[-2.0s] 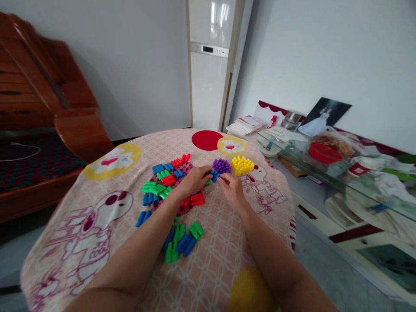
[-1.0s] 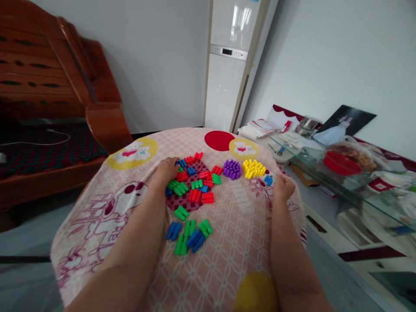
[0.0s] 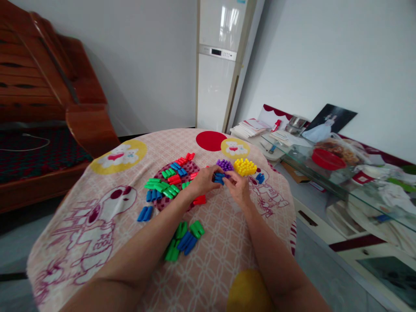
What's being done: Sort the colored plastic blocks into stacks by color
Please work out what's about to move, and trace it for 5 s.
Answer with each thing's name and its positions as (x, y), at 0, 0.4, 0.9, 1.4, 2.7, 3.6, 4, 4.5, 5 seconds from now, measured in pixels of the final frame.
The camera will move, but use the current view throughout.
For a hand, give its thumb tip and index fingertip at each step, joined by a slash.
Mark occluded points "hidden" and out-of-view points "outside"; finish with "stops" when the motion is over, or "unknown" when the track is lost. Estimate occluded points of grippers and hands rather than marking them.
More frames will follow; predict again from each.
blue plastic block: (219, 178) (220, 176) (255, 171) (259, 179) hidden hidden hidden hidden hidden
blue plastic block: (181, 172) (181, 172) hidden hidden (217, 172) (255, 173) (256, 175) hidden hidden
blue plastic block: (175, 166) (175, 166) (175, 166) (175, 166) hidden hidden hidden hidden (190, 174)
left hand: (220, 186)/(224, 175) (220, 182)/(224, 174) (207, 169)/(210, 163) (207, 168)/(209, 165) (213, 172)/(213, 168) (211, 169)/(212, 167) (203, 164)/(204, 163) (185, 176)/(189, 175) (189, 177)/(191, 170)
right hand: (224, 179)/(223, 176) (222, 180)/(221, 183) (258, 171)/(258, 172) (260, 181)/(260, 183) (226, 178)/(224, 181) (257, 173)/(258, 173) (257, 175)/(259, 175) (253, 172)/(253, 175) (229, 178)/(230, 183)

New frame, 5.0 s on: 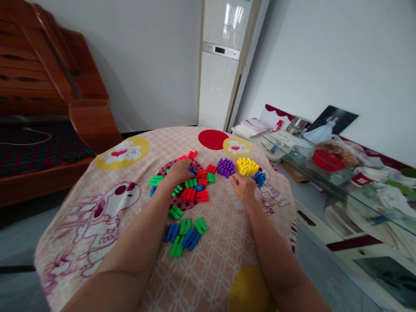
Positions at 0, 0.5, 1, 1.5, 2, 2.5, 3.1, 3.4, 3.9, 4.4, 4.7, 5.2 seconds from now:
blue plastic block: (193, 172) (224, 181) (267, 172) (263, 181) hidden hidden hidden hidden hidden hidden hidden hidden
blue plastic block: (199, 188) (199, 188) (199, 188) (199, 188) (199, 188) (201, 186) (213, 184) (216, 185) (258, 174) (258, 176) hidden hidden
left hand: (191, 174)/(193, 168) (219, 186)/(229, 174) (201, 177)/(206, 176) (195, 179)/(200, 181) (192, 181)/(196, 181) (194, 182)/(196, 185) (208, 183)/(214, 183) (209, 184)/(215, 184) (197, 170)/(199, 168) (169, 168)/(172, 166) (161, 176)/(159, 177) (154, 184)/(156, 182)
right hand: (231, 177)/(232, 181) (227, 177)/(225, 180) (270, 170)/(270, 171) (268, 181)/(268, 182) (257, 172)/(256, 179) (236, 175)/(237, 182) (215, 188)/(214, 186) (218, 186)/(218, 187) (257, 177)/(258, 178) (257, 177)/(260, 177) (247, 175)/(248, 178) (238, 176)/(239, 179)

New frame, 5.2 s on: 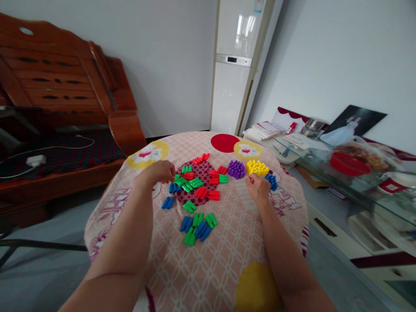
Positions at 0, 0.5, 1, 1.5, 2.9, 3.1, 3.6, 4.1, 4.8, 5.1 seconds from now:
blue plastic block: (173, 187) (185, 172) (230, 186) (269, 179) hidden hidden hidden hidden hidden hidden
blue plastic block: (187, 224) (187, 224) (187, 224) (187, 224) hidden hidden (235, 182) (226, 185) (274, 180) hidden
green plastic block: (198, 219) (198, 219) (198, 219) (198, 219) hidden (209, 211) stops
left hand: (172, 181)/(173, 179) (182, 173)/(182, 169) (226, 185)/(229, 182) (211, 187)/(216, 186) (196, 177)/(197, 176) (200, 178)/(201, 177) (219, 181)/(220, 180) (226, 183)/(225, 180) (222, 177)/(220, 178) (211, 171)/(210, 172)
right hand: (247, 177)/(248, 180) (245, 176)/(245, 180) (231, 184)/(230, 184) (272, 184)/(271, 184) (187, 225)/(189, 225) (202, 203)/(200, 205) (235, 178)/(230, 176) (226, 183)/(221, 180) (282, 178)/(280, 178) (284, 177)/(281, 180)

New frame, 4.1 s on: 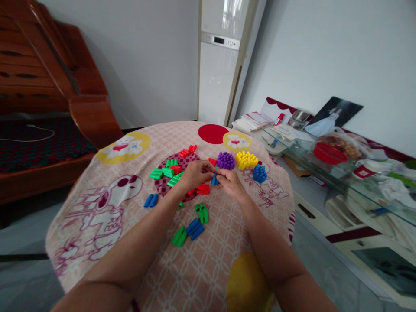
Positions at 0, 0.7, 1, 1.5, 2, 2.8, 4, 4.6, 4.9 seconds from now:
blue plastic block: (215, 179) (263, 172) hidden hidden hidden hidden hidden hidden hidden
blue plastic block: (151, 200) (151, 200) (151, 200) (151, 200) (178, 183) (244, 167) hidden hidden hidden
pair of blue plastic blocks: (194, 229) (194, 229) (194, 229) (194, 229) (194, 229) (194, 229) (193, 229) (209, 188) (212, 180)
left hand: (215, 176)/(213, 174) (210, 171)/(209, 172) (198, 164)/(198, 166) (159, 184)/(157, 185) (182, 183)/(185, 180) (208, 178)/(210, 174) (200, 223)/(219, 200) (211, 184)/(209, 181) (210, 179)/(211, 177)
right hand: (215, 177)/(210, 173) (271, 170)/(269, 170) (273, 168)/(269, 171) (242, 165)/(242, 173) (231, 168)/(231, 174) (244, 166)/(244, 167) (234, 169)/(235, 172) (211, 181)/(211, 182) (210, 182)/(210, 181)

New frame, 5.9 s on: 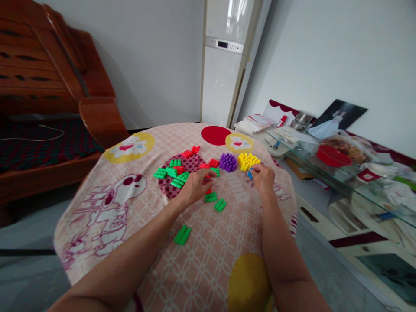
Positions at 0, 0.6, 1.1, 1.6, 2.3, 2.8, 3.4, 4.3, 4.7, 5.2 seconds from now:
green plastic block: (215, 172) (215, 172) (215, 172) (215, 172) (215, 172) (204, 188) (201, 197) stops
red plastic block: (205, 189) (205, 189) (205, 189) (205, 189) (205, 189) (202, 200) (197, 208) stops
red plastic block: (213, 163) (213, 163) (213, 163) (213, 163) (212, 165) (196, 176) (206, 177) (216, 181) (215, 182) (219, 179)
red plastic block: (187, 153) (187, 153) (187, 153) (187, 158) (187, 163) hidden hidden hidden hidden (186, 166)
left hand: (213, 183)/(216, 178) (178, 162)/(179, 157) (186, 160)/(188, 156) (206, 154)/(204, 149) (215, 172)/(213, 166) (199, 184)/(202, 173) (205, 179)/(209, 171) (186, 178)/(192, 176) (185, 179)/(190, 177) (179, 195)/(180, 195)
right hand: (252, 171)/(250, 170) (250, 169)/(249, 171) (222, 180)/(223, 185) (221, 180)/(222, 184) (223, 181)/(222, 184) (210, 187)/(209, 190) (215, 180)/(212, 177) (222, 184)/(221, 184) (216, 180)/(217, 180) (238, 171)/(238, 176)

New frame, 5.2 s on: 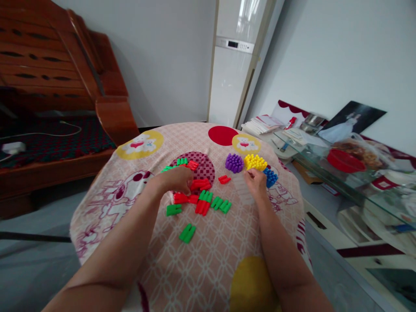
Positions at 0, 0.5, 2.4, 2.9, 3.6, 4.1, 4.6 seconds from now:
red plastic block: (224, 179) (226, 178) (242, 178) stops
red plastic block: (192, 165) (192, 165) (192, 165) (192, 165) (192, 165) (192, 165) (208, 164)
left hand: (185, 193)/(186, 193) (187, 194)/(189, 190) (241, 183)/(242, 178) (241, 184)/(239, 177) (178, 165)/(176, 168) (185, 170)/(184, 167) (212, 168)/(212, 169)
right hand: (244, 172)/(244, 177) (226, 179)/(227, 177) unknown

